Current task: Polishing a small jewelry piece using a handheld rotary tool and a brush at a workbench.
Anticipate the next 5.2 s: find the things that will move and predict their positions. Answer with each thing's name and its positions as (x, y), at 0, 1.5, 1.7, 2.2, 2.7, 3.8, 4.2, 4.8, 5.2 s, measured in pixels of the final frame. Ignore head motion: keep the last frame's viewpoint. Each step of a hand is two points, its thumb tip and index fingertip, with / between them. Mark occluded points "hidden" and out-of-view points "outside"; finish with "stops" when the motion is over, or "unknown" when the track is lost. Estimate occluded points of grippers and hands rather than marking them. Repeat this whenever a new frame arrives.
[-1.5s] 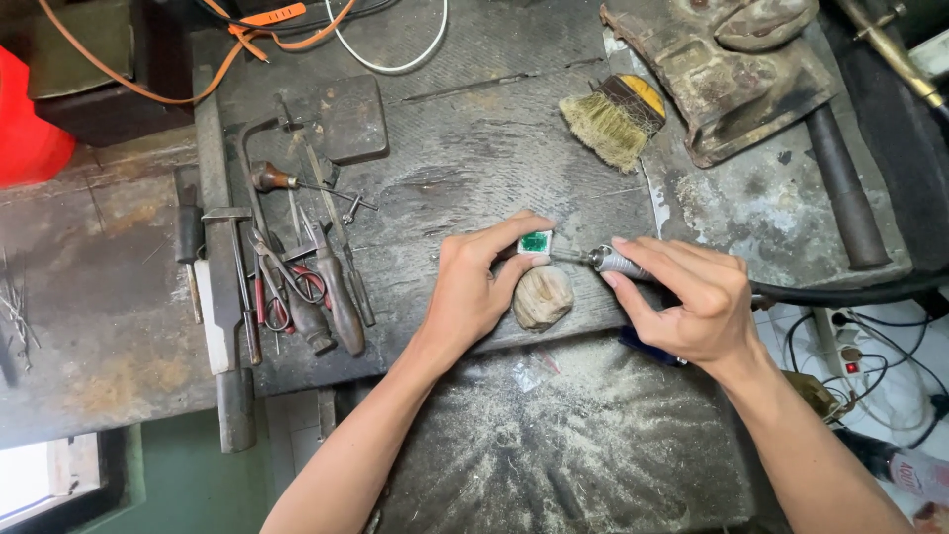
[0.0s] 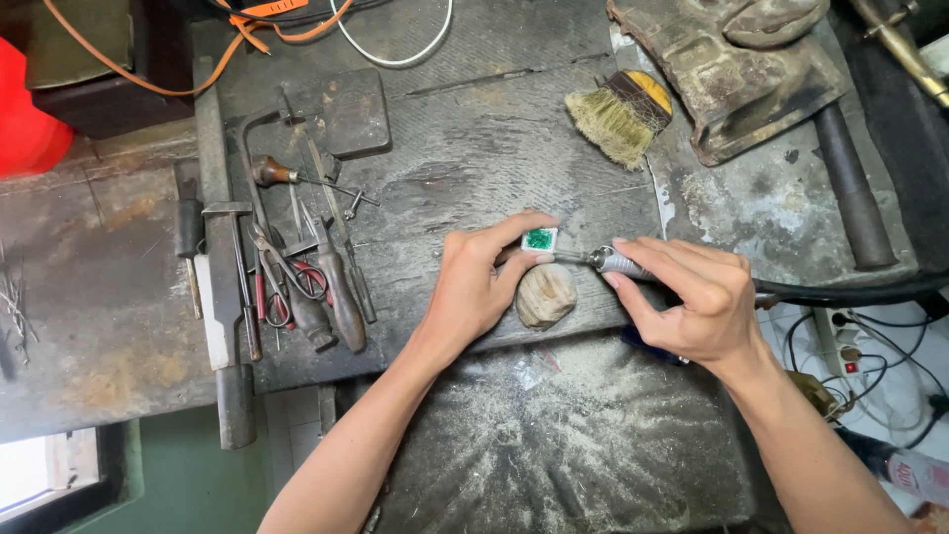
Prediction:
silver ring with green stone: (538, 239) (541, 240) (541, 240) (541, 240) (540, 239) (539, 239) (538, 238) (511, 237) (523, 232)
left hand: (546, 253)/(555, 224) (548, 250)/(560, 223) (547, 250)/(559, 223) (546, 251)/(558, 224) (548, 251)/(560, 224) (546, 253)/(555, 224) (546, 252)/(555, 221) (543, 255)/(509, 225) (534, 252)/(525, 229)

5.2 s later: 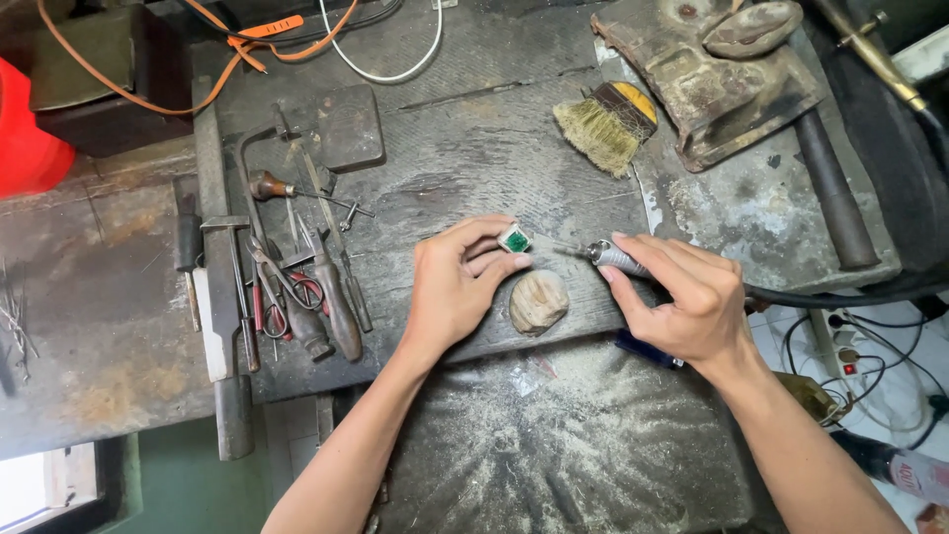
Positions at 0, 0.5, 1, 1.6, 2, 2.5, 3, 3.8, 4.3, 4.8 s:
silver ring with green stone: (515, 240) (520, 246) (527, 243) stops
left hand: (526, 259)/(517, 237) (536, 264)/(528, 223) (540, 259)/(540, 222) (541, 261)/(545, 231) stops

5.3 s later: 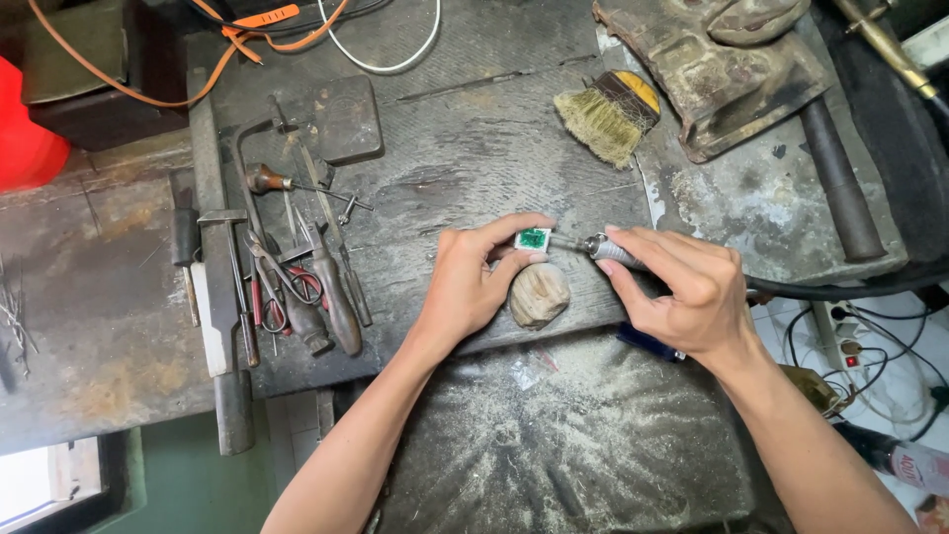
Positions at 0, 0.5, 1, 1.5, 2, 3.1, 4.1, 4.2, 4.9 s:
left hand: (542, 255)/(551, 222) (541, 255)/(550, 222) (540, 254)/(549, 221) (538, 256)/(545, 225) (537, 257)/(543, 224) (539, 257)/(544, 224) (542, 253)/(535, 206) (539, 253)/(525, 201) (538, 253)/(511, 203)

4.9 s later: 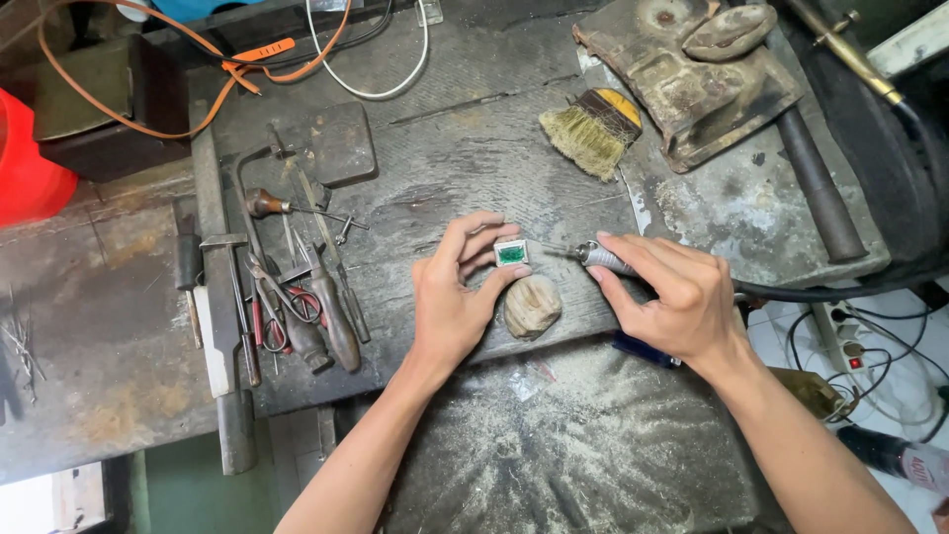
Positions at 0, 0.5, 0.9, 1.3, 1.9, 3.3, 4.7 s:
silver ring with green stone: (510, 254) (517, 251) (515, 241) (513, 246) (537, 248) stops
left hand: (528, 266)/(500, 218) (528, 265)/(524, 231) (509, 254)/(519, 220) (526, 265)/(527, 229) (545, 263)/(543, 237) (548, 263)/(544, 251) (549, 266)/(540, 250)
right hand: (598, 265)/(600, 247) (599, 264)/(599, 245) (599, 263)/(601, 244) (598, 263)/(599, 243) (592, 279)/(587, 258) (587, 275)/(583, 255) (583, 273)/(581, 253)

